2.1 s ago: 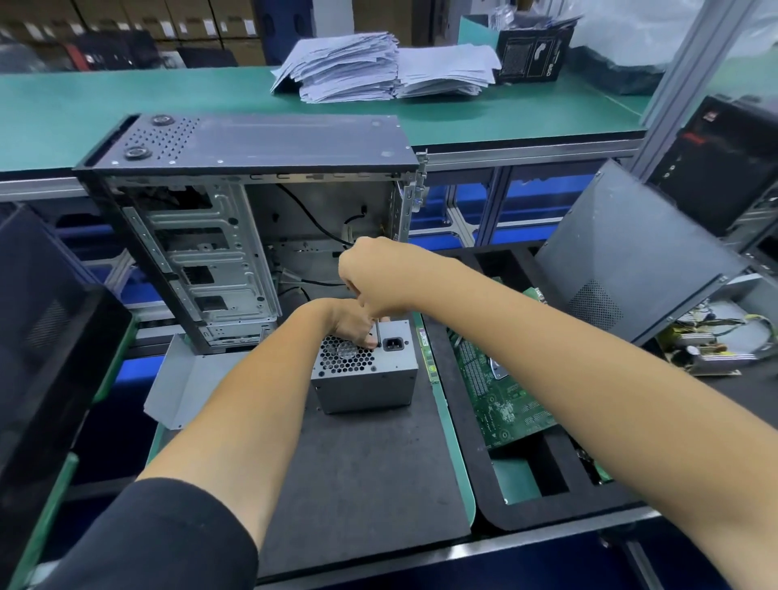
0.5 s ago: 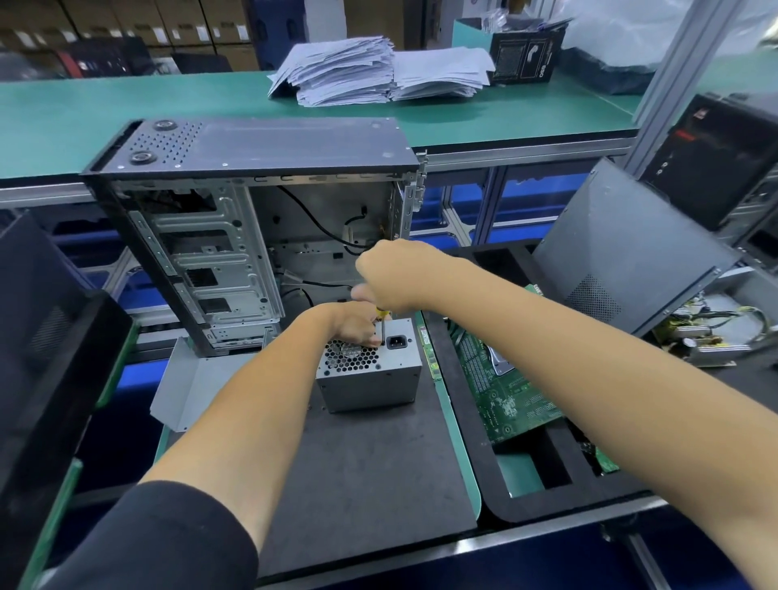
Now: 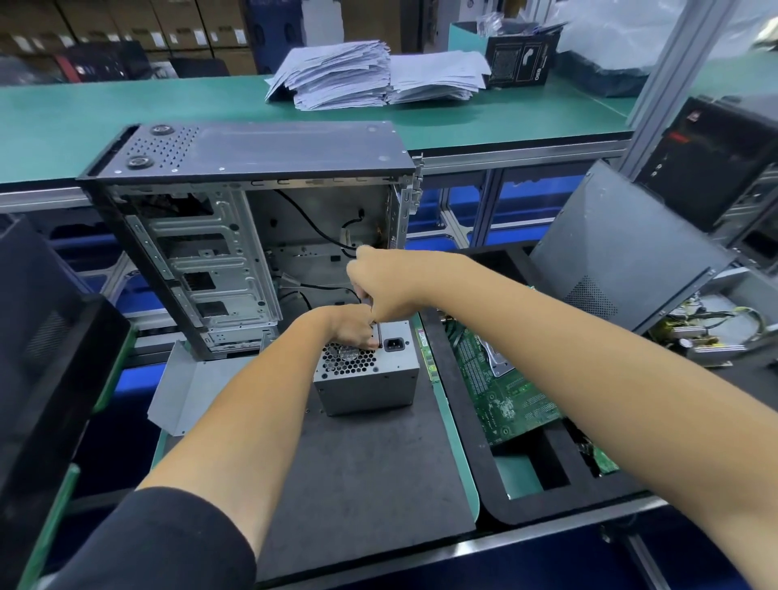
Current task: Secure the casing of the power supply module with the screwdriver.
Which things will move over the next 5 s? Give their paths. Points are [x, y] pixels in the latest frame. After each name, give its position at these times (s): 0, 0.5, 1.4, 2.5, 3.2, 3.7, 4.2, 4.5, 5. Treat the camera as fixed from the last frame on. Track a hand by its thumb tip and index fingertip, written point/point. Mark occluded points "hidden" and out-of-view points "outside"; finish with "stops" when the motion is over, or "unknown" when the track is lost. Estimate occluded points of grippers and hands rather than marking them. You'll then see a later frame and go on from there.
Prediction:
yellow and black screwdriver: [377, 321] [378, 316] [380, 312] [392, 365] [402, 438] [409, 334] [439, 355] [449, 352] [384, 327]
power supply unit with wires: [367, 369] [367, 369] [367, 368] [372, 415] [376, 431] [377, 420] stops
left hand: [373, 340]/[371, 334] [371, 341]/[368, 341] [374, 339]/[373, 332] [372, 388]/[378, 382] [360, 387]/[351, 388] [357, 365]/[354, 371] [368, 361]/[362, 374] [368, 361]/[366, 372] [366, 363]/[356, 376]
right hand: [378, 299]/[379, 293] [376, 287]/[378, 284] [363, 276]/[382, 271] [403, 404]/[409, 371] [425, 461]/[424, 436] [387, 343]/[420, 346] [390, 347]/[403, 346] [410, 346]/[415, 348] [368, 348]/[395, 346]

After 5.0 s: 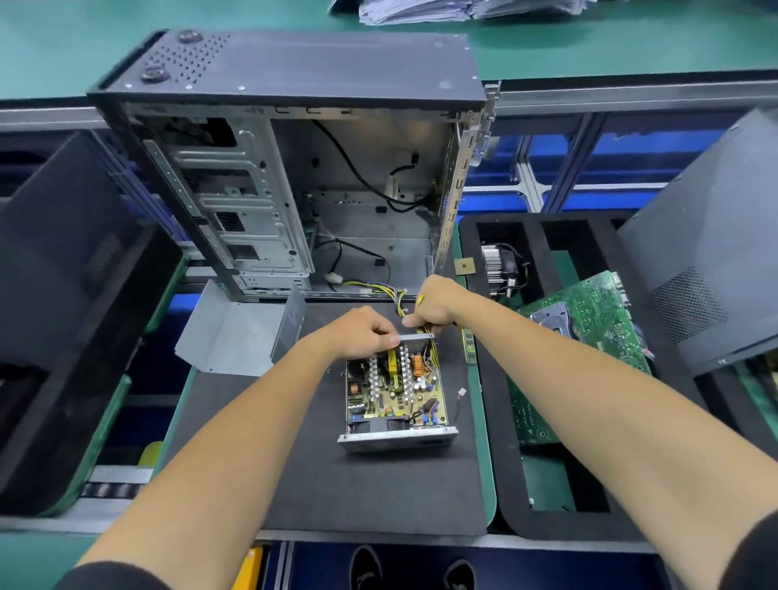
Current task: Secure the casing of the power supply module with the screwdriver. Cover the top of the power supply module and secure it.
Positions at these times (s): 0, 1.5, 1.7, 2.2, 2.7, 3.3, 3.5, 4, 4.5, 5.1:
yellow and black screwdriver: [421, 299] [494, 415] [490, 418] [487, 422] [486, 425] [440, 370] [426, 353] [391, 310] hidden hidden
left hand: [395, 336]/[382, 347] [415, 395]/[416, 398] [415, 394]/[414, 400] [416, 393]/[411, 399] [415, 393]/[413, 400] [417, 393]/[415, 401] [417, 392]/[413, 398] [288, 306]/[279, 302] [282, 325]/[281, 326] [278, 329]/[260, 326]
right hand: [400, 319]/[429, 323] [448, 416]/[453, 415] [446, 418]/[451, 417] [452, 409]/[449, 412] [437, 395]/[449, 410] [455, 407]/[455, 416] [449, 413]/[460, 418] [391, 317]/[393, 318] [435, 317]/[438, 324] [410, 317]/[440, 322]

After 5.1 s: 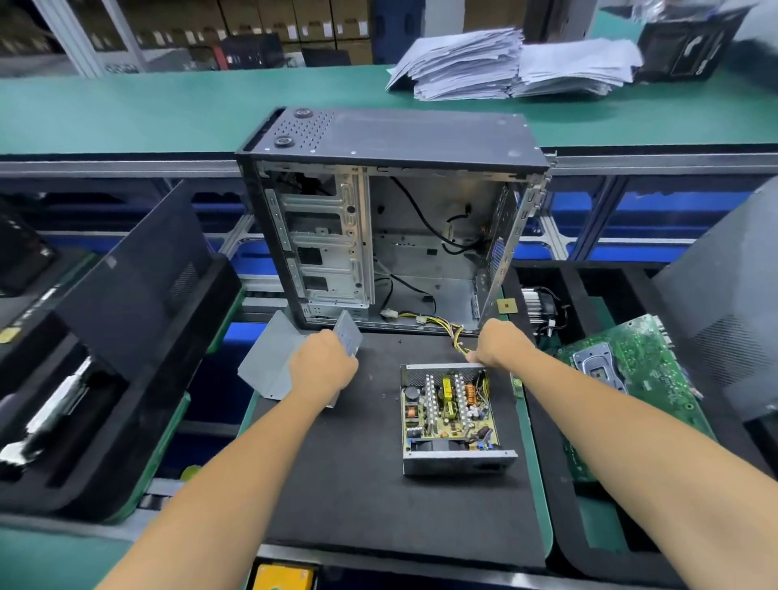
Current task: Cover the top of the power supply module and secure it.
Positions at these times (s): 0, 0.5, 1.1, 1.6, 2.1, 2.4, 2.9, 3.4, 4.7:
yellow and black screwdriver: hidden hidden [531, 368] [572, 363] [579, 377] [567, 401] [567, 428] [562, 448] [558, 430]
grey U-shaped metal cover: [295, 359] [323, 342] [429, 293] [465, 303] [466, 315] [457, 345] [458, 382] [453, 402] [452, 401]
left hand: [347, 351]/[331, 348] [356, 320]/[346, 329] [373, 308]/[352, 309] [408, 273]/[446, 293] [439, 288]/[428, 292] [428, 328]/[423, 348] [425, 368]/[412, 393] [420, 387]/[420, 419] [417, 368]/[420, 392]
right hand: [464, 347]/[493, 352] [408, 333]/[415, 349] [473, 299]/[476, 325] [519, 300]/[552, 321] [510, 306]/[549, 335] [494, 342]/[521, 365] [495, 380]/[517, 397] [488, 396]/[502, 427] [482, 377]/[511, 406]

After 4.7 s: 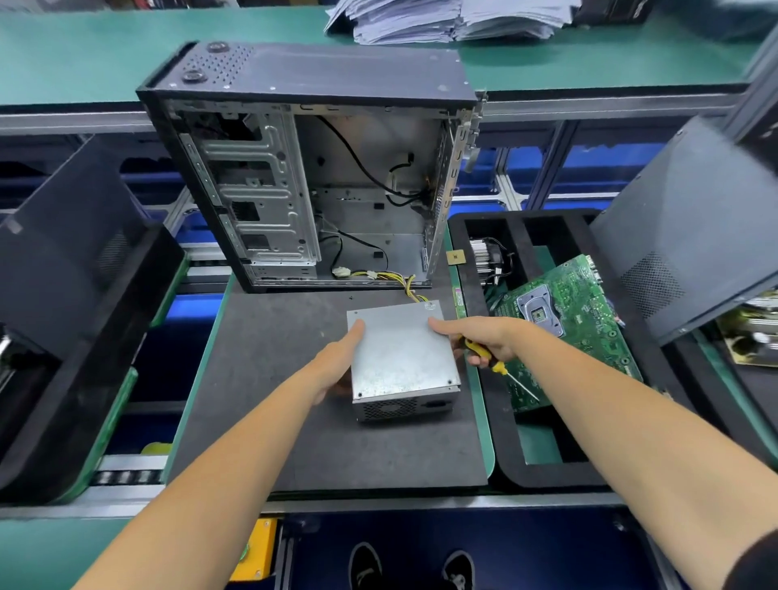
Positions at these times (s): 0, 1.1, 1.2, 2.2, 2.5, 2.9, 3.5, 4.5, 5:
grey U-shaped metal cover: [402, 350] [401, 352] [402, 353] [401, 359] [400, 361] [401, 361] [401, 361] [402, 367] [400, 368]
left hand: [362, 319]/[370, 343] [373, 313]/[371, 340] [373, 316]/[370, 339] [369, 313]/[356, 331] [367, 300]/[358, 324] [365, 314]/[376, 347] [381, 333]/[380, 356] [383, 338]/[378, 361] [383, 328]/[357, 352]
right hand: [426, 321]/[454, 346] [416, 329]/[432, 358] [417, 333]/[429, 358] [421, 328]/[434, 350] [423, 314]/[439, 342] [423, 316]/[434, 347] [421, 326]/[436, 353] [425, 329]/[444, 356] [424, 328]/[436, 353]

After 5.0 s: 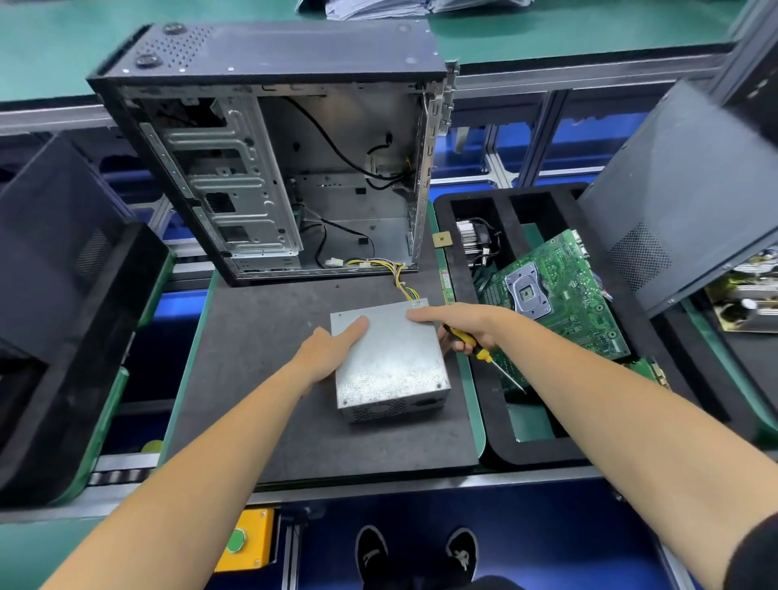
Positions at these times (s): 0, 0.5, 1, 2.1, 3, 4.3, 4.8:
yellow and black screwdriver: [481, 353] [479, 351] [480, 357] [496, 381] [376, 263] [366, 273] [354, 253]
power supply unit with wires: [390, 378] [389, 375] [390, 375] [387, 373] [391, 363] stops
left hand: [367, 314]/[344, 340] [356, 302]/[348, 334] [351, 307]/[338, 342] [350, 317]/[331, 350] [346, 293]/[349, 297] [322, 344]/[328, 328] [317, 321]/[323, 325]
right hand: [408, 312]/[422, 337] [408, 304]/[419, 334] [408, 339]/[429, 350] [427, 387]/[447, 395] [376, 235]/[375, 245] [362, 254]/[365, 264] [352, 242]/[353, 240]

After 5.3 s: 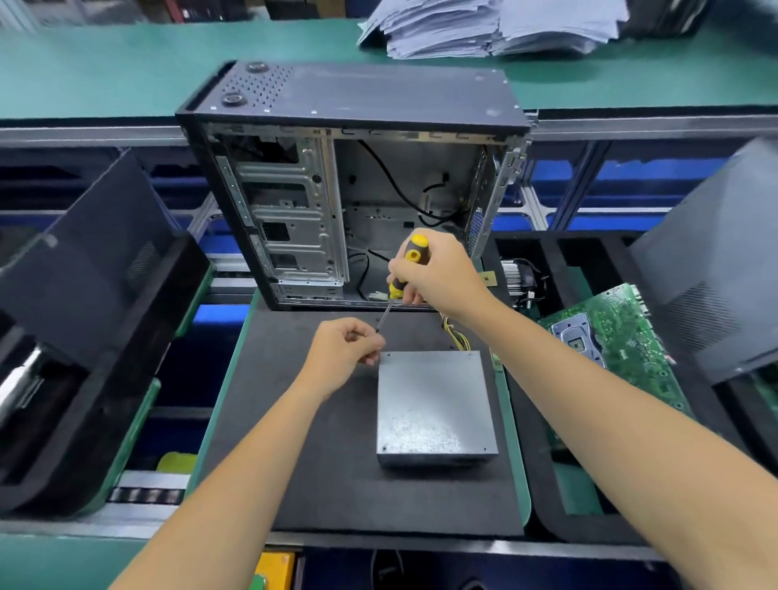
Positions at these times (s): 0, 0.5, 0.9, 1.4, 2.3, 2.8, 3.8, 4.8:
yellow and black screwdriver: [399, 286] [408, 291] [409, 291] [392, 306] [386, 308] [389, 315] [388, 331] [384, 324]
small screw: [376, 333] [386, 332] [389, 337] [388, 342] [388, 350] stops
left hand: [379, 341]/[377, 345] [387, 333]/[386, 339] [393, 337]/[388, 342] [401, 353]/[386, 350] [388, 355]/[390, 348] [390, 358]/[391, 349] [387, 359]/[389, 350] [383, 358]/[387, 353]
right hand: [398, 262]/[402, 266] [408, 269]/[410, 273] [406, 273]/[411, 276] [381, 287]/[393, 286] [375, 294]/[388, 292] [376, 303]/[383, 303] [364, 302]/[385, 303] [383, 303]/[390, 301]

